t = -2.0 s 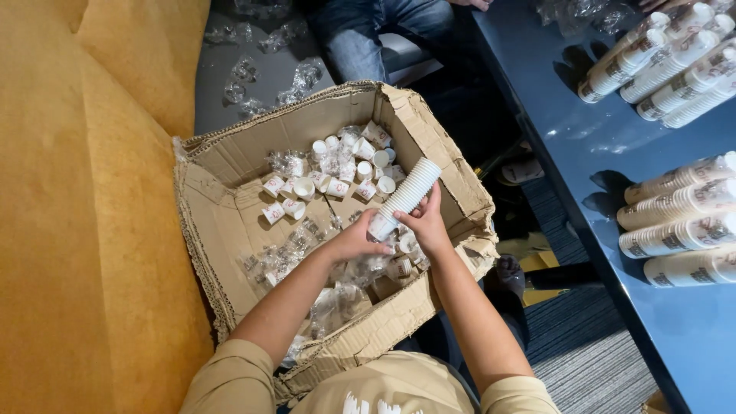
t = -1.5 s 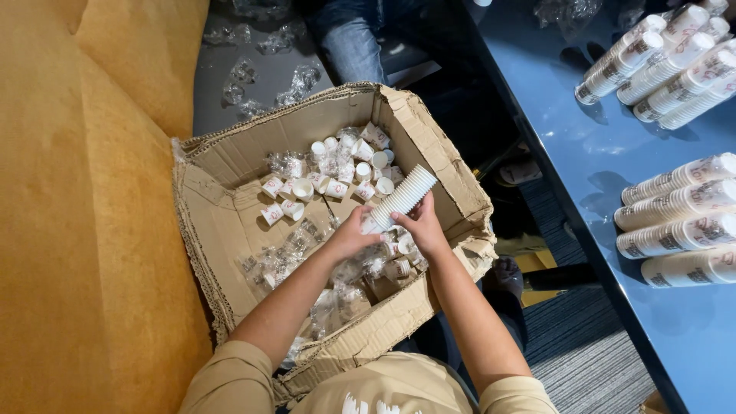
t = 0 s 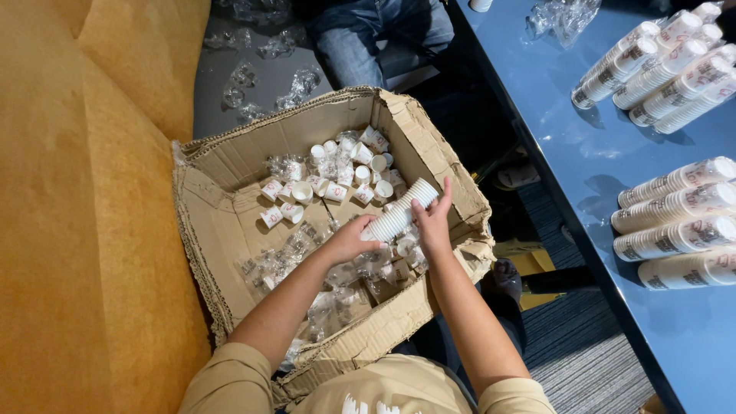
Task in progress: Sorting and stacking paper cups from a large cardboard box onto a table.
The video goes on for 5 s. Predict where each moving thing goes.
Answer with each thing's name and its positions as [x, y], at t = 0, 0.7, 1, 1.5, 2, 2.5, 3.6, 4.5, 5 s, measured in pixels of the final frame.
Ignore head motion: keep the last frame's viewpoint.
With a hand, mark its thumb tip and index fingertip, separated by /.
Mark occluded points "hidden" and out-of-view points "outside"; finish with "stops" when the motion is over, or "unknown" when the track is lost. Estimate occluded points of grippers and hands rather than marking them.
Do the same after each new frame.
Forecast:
tall stack of paper cups in clear sleeve: [399, 212] [385, 221] [378, 230] [370, 239] [361, 256] [363, 245] [369, 247] [376, 250] [380, 249]
left hand: [384, 245]/[379, 219] [383, 246]/[374, 217] [385, 246]/[373, 215] [384, 241]/[369, 213] [384, 245]/[369, 214] [369, 221]/[366, 204] [371, 218]/[375, 208] stops
right hand: [414, 201]/[446, 178] [397, 210]/[402, 190] [387, 223]/[391, 195] [385, 229]/[393, 199] [380, 238]/[373, 215] [376, 242]/[381, 205] [371, 252]/[369, 238] [380, 233]/[374, 237] [386, 226]/[383, 222]

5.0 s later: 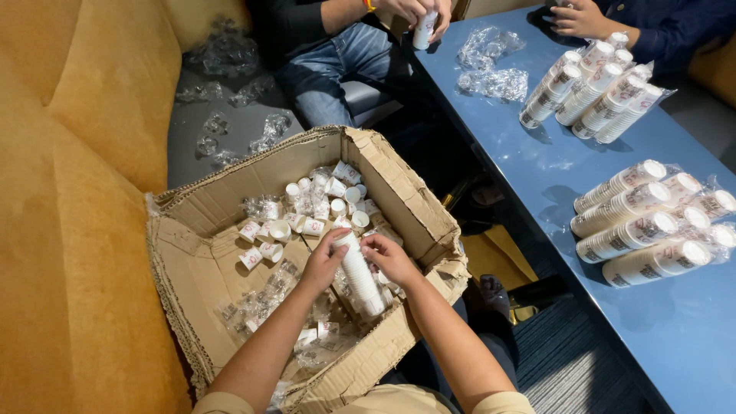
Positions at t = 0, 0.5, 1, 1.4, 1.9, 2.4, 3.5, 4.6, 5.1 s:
tall stack of paper cups in clear sleeve: [359, 274] [350, 279] [338, 281] [345, 279] [328, 267] [348, 261] [360, 284] [355, 295] [334, 306]
left hand: [347, 248]/[348, 231] [339, 240]/[352, 233] [341, 248]/[353, 237] [357, 258]/[365, 243] [377, 288]/[373, 246] [358, 270]/[351, 226] [352, 252]/[347, 231] [349, 257]/[345, 242] [355, 254]/[363, 260]
right hand: [363, 250]/[360, 247] [360, 257]/[358, 238] [360, 254]/[354, 251] [363, 259]/[362, 263] [362, 268]/[362, 267] [363, 254]/[356, 251] [364, 257]/[368, 252] [367, 264]/[371, 261] [361, 276]/[367, 272]

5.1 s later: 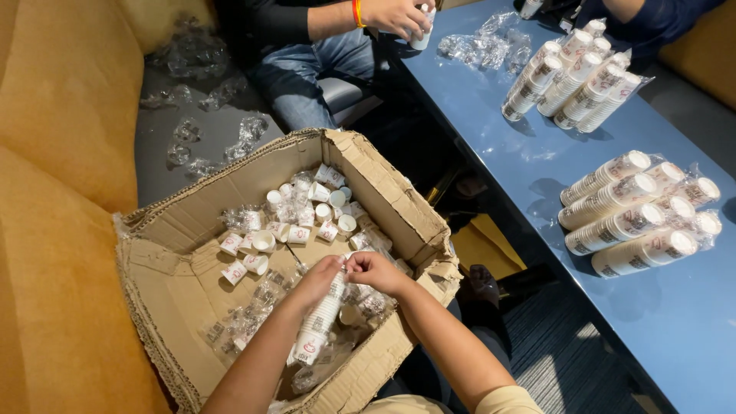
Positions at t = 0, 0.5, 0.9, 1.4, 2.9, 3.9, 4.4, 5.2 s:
tall stack of paper cups in clear sleeve: [321, 313] [339, 301] [339, 292] [334, 303] [340, 273] [344, 266] [346, 249] [333, 260]
left hand: [339, 258]/[348, 263] [340, 265]/[334, 251] [341, 261]/[335, 246] [338, 251]/[346, 251] [319, 249]/[318, 255] [326, 252]/[325, 256] [337, 259]/[325, 239] [345, 268]/[330, 244]
right hand: [347, 280]/[352, 275] [347, 272]/[356, 268] [350, 270]/[352, 261] [355, 259]/[356, 253] [341, 274]/[342, 265] [353, 251]/[361, 235] [372, 237]/[371, 248] [355, 263]/[353, 255]

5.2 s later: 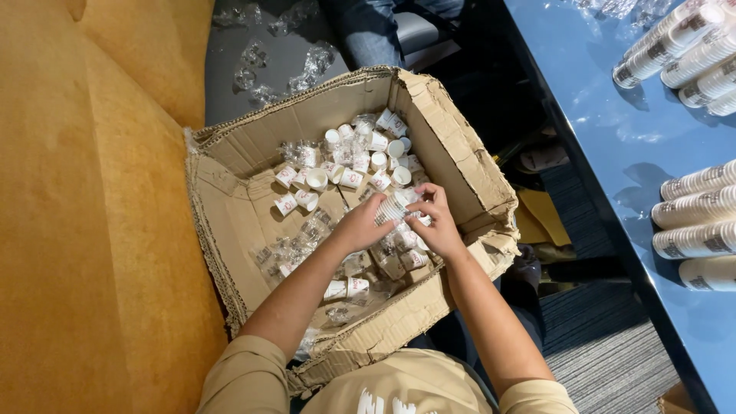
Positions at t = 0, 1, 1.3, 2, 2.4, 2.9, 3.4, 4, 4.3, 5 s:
tall stack of paper cups in clear sleeve: [385, 213] [384, 218] [385, 215] [387, 214] [387, 216] [371, 238] [389, 249] [381, 227] [377, 240] outside
left hand: [396, 223]/[384, 197] [389, 230]/[384, 207] [388, 228]/[382, 194] [395, 225]/[384, 203] [395, 226]/[382, 217] [384, 205]/[381, 196] [382, 199]/[387, 196] [367, 200]/[365, 193] [360, 212]/[364, 203] [350, 195]/[359, 199]
right hand: [408, 220]/[407, 211] [404, 224]/[405, 217] [406, 222]/[407, 216] [409, 217]/[409, 214] [404, 219]/[405, 214] [428, 194]/[448, 175] [397, 219]/[401, 209] [398, 231]/[395, 200] [378, 250]/[375, 215] outside

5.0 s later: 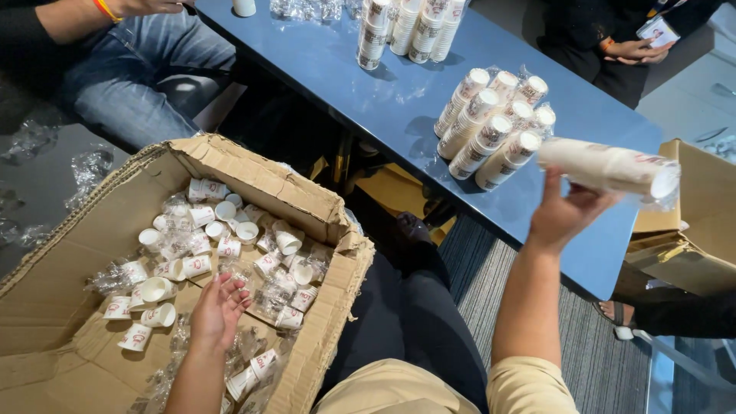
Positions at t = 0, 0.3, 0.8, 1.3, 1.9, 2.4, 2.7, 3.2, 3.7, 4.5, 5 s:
tall stack of paper cups in clear sleeve: [607, 168] [534, 165] [529, 165] [530, 183] stops
short stack of white paper cups: [286, 238] [286, 238] [286, 238] [286, 238] [273, 282] [288, 257] [271, 259] [274, 266] [264, 279] [260, 270] [275, 236]
white paper cup with red logo: [155, 290] [155, 290] [155, 290] [155, 290] [155, 290] [171, 293] [213, 273] [225, 282] [253, 319] hidden hidden
left hand: [215, 280]/[229, 276] [221, 280]/[231, 277] [220, 278]/[230, 275] [244, 293]/[227, 287] [276, 302]/[261, 268] [190, 306]/[187, 298] [206, 267]/[199, 263] [244, 278]/[231, 261] [262, 300]/[266, 271] [241, 282]/[226, 258] [293, 303]/[293, 297]
right hand: [547, 166]/[608, 163] [509, 187]/[540, 170] [513, 191]/[541, 172] [302, 230]/[292, 215] [279, 272]/[276, 266] [293, 255]/[278, 247] [281, 275]/[261, 248] [276, 281]/[282, 255] [276, 288]/[267, 260] [275, 284]/[262, 257] [275, 256]/[276, 235]

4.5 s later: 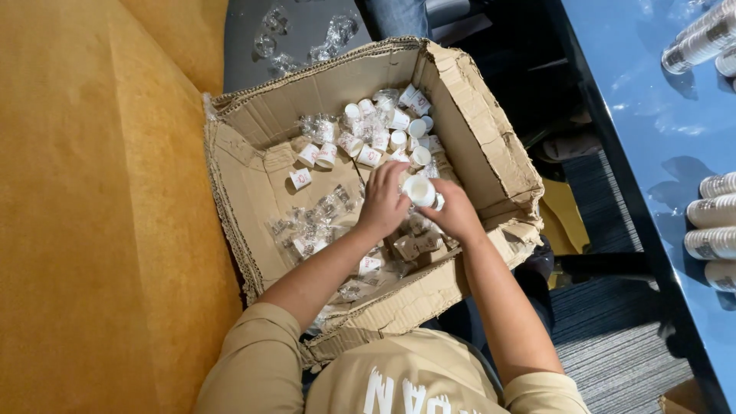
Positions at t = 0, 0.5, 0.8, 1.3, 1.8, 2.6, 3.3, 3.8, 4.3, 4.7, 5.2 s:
short stack of white paper cups: [420, 192] [445, 172] [420, 197] [429, 189] [432, 186] [442, 185] [429, 185] [478, 164] [460, 171] [441, 187] [432, 198]
white paper cup with red logo: hidden [406, 240] [395, 172] hidden hidden hidden hidden hidden hidden hidden hidden
white paper cup with red logo: [349, 267] [349, 267] [349, 267] [349, 267] [376, 264] [404, 228] hidden hidden hidden hidden hidden
white paper cup with red logo: [370, 266] [370, 266] [370, 266] [370, 266] [395, 267] [370, 269] stops
empty clear plastic sleeve: hidden hidden hidden hidden hidden hidden [414, 247] [418, 219] [426, 220] [408, 195] [440, 216]
left hand: [401, 191]/[404, 164] [409, 236]/[411, 232] [390, 175]/[383, 158] [388, 206]/[378, 197] [376, 276]/[385, 255] [400, 244]/[410, 217] [399, 180]/[410, 176] [400, 184]/[401, 185] [415, 201]/[411, 198] [398, 148]/[394, 148] [431, 190]/[432, 182]
right hand: [418, 211]/[423, 183] [433, 189]/[444, 172] [422, 213]/[432, 195] [424, 211]/[432, 190] [425, 208]/[434, 187] [430, 204]/[441, 185] [425, 196]/[441, 168] [462, 175]/[481, 162] [450, 181]/[461, 166] [434, 198]/[444, 176] [426, 217]/[433, 198]

